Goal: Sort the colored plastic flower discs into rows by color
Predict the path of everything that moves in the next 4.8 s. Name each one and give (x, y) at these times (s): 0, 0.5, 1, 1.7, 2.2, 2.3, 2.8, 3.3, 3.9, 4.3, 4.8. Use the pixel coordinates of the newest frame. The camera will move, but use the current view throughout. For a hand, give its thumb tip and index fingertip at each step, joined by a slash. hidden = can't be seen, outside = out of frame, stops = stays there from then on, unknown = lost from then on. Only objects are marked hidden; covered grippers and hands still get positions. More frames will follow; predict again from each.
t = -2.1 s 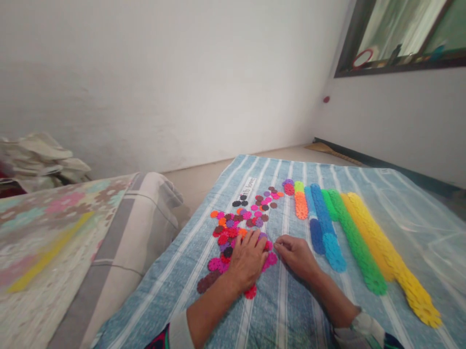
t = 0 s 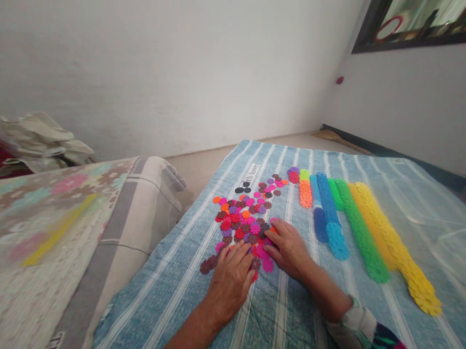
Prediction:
pile of mixed-color flower discs: (242, 236) (245, 232) (244, 231) (241, 214) (245, 217) (245, 217) (239, 214) (235, 210) (236, 212) stops
left hand: (248, 268)/(256, 259) (235, 267)/(237, 252) (243, 277)/(240, 246) (263, 232)/(258, 214) (293, 263)/(292, 241) (299, 269)/(301, 246) (274, 220)/(279, 218) (266, 213)/(269, 212) (269, 219)/(273, 221) (270, 219)/(273, 222) (273, 223)/(277, 225)
right hand: (265, 246)/(263, 236) (270, 238)/(268, 231) (267, 239)/(266, 227) (274, 227)/(269, 220) (295, 213)/(287, 215) (296, 212)/(288, 215) (291, 213)/(285, 216) (286, 216)/(279, 218) (283, 219)/(278, 221) (282, 221)/(277, 224) (281, 222)/(275, 224)

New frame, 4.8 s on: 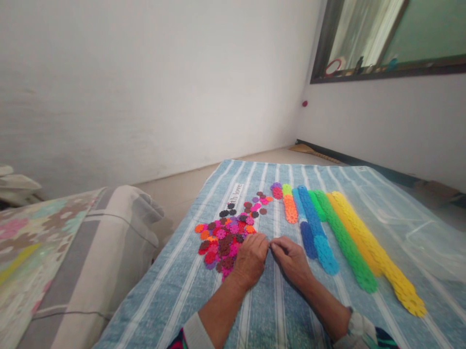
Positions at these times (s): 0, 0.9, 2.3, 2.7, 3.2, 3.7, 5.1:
left hand: (264, 247)/(270, 248) (239, 227)/(238, 226) (240, 233)/(241, 233) (241, 233)/(242, 233) (242, 232)/(242, 237) (245, 229)/(246, 236) (248, 227)/(252, 232)
right hand: (273, 245)/(267, 248) (254, 236)/(256, 238) (260, 237)/(260, 240) (260, 237)/(259, 241) (256, 235)/(253, 240) (255, 231)/(251, 235) (255, 231)/(251, 233)

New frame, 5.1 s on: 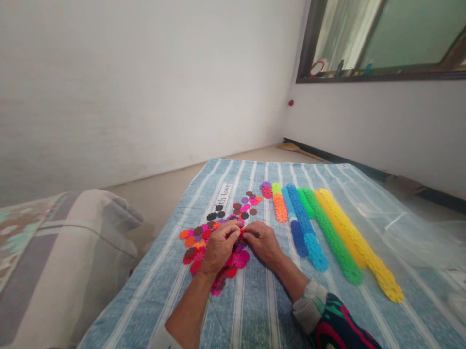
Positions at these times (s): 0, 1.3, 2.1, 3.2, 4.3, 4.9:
red flower disc: (242, 232) (266, 195) stops
left hand: (238, 231)/(242, 236) (197, 224)/(197, 220) (186, 226)/(186, 222) (195, 222)/(197, 222) (199, 224)/(201, 224) (201, 224)/(203, 224)
right hand: (245, 234)/(241, 237) (268, 195)/(270, 197) (249, 217)/(248, 219) (222, 252)/(220, 246) (230, 238)/(229, 239) (232, 240)/(234, 243)

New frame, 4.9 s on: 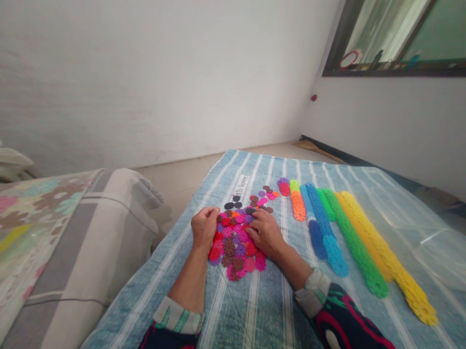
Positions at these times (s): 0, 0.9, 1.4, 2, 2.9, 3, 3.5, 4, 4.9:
red flower disc: hidden hidden hidden hidden (244, 226) (244, 226) (267, 207) (285, 191) (285, 193)
left hand: (219, 210)/(220, 210) (232, 228)/(231, 226) (232, 228)/(232, 220) (230, 224)/(233, 220) (230, 223)/(231, 218) (230, 221)/(231, 219) (228, 216)/(229, 216) (227, 217)/(228, 218) (227, 222)/(234, 219)
right hand: (247, 229)/(248, 232) (246, 230)/(242, 226) (245, 231)/(243, 228) (246, 231)/(244, 228) (244, 229)/(242, 229) (245, 228)/(243, 230) (269, 205)/(264, 207) (288, 188)/(284, 191) (237, 221)/(237, 221)

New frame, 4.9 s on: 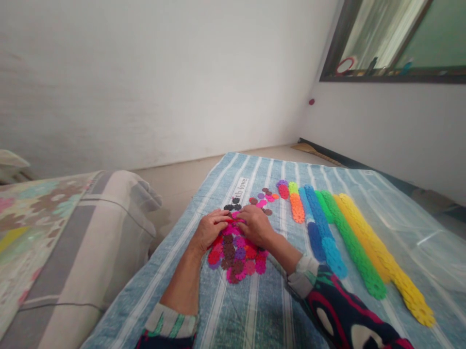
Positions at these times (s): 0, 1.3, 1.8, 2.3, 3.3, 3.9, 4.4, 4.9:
red flower disc: (234, 222) (285, 194) (285, 195) (285, 197) (285, 197) hidden hidden hidden
red flower disc: hidden hidden hidden (219, 239) (218, 243) (286, 195) stops
left hand: (227, 224)/(234, 221) (229, 221)/(230, 217) (227, 212)/(228, 212) (218, 208)/(223, 210) stops
right hand: (237, 223)/(237, 223) (290, 193)/(288, 197) (276, 203)/(274, 204) (223, 238)/(223, 241) (222, 241)/(225, 244) (291, 195)/(287, 197) (291, 196)/(289, 198) (268, 202)/(267, 206)

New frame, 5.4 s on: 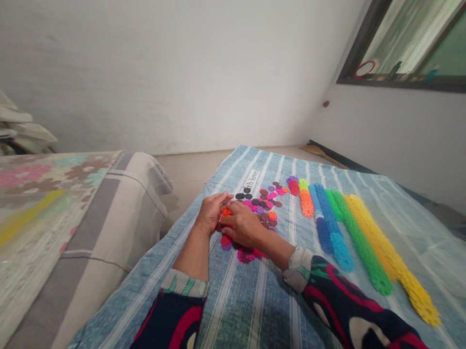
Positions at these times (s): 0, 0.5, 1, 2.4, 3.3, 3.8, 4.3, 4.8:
red flower disc: hidden hidden (219, 227) (296, 188) (297, 190) (297, 190) hidden hidden
red flower disc: hidden hidden hidden (261, 236) (260, 235) (267, 221) (295, 191) (294, 192)
right hand: (222, 230)/(221, 228) (221, 223)/(220, 221) (218, 230)/(217, 222) (297, 191)/(295, 191) (263, 232)/(265, 232) (269, 218)/(268, 223) (300, 189)/(296, 190) (298, 191)/(296, 193)

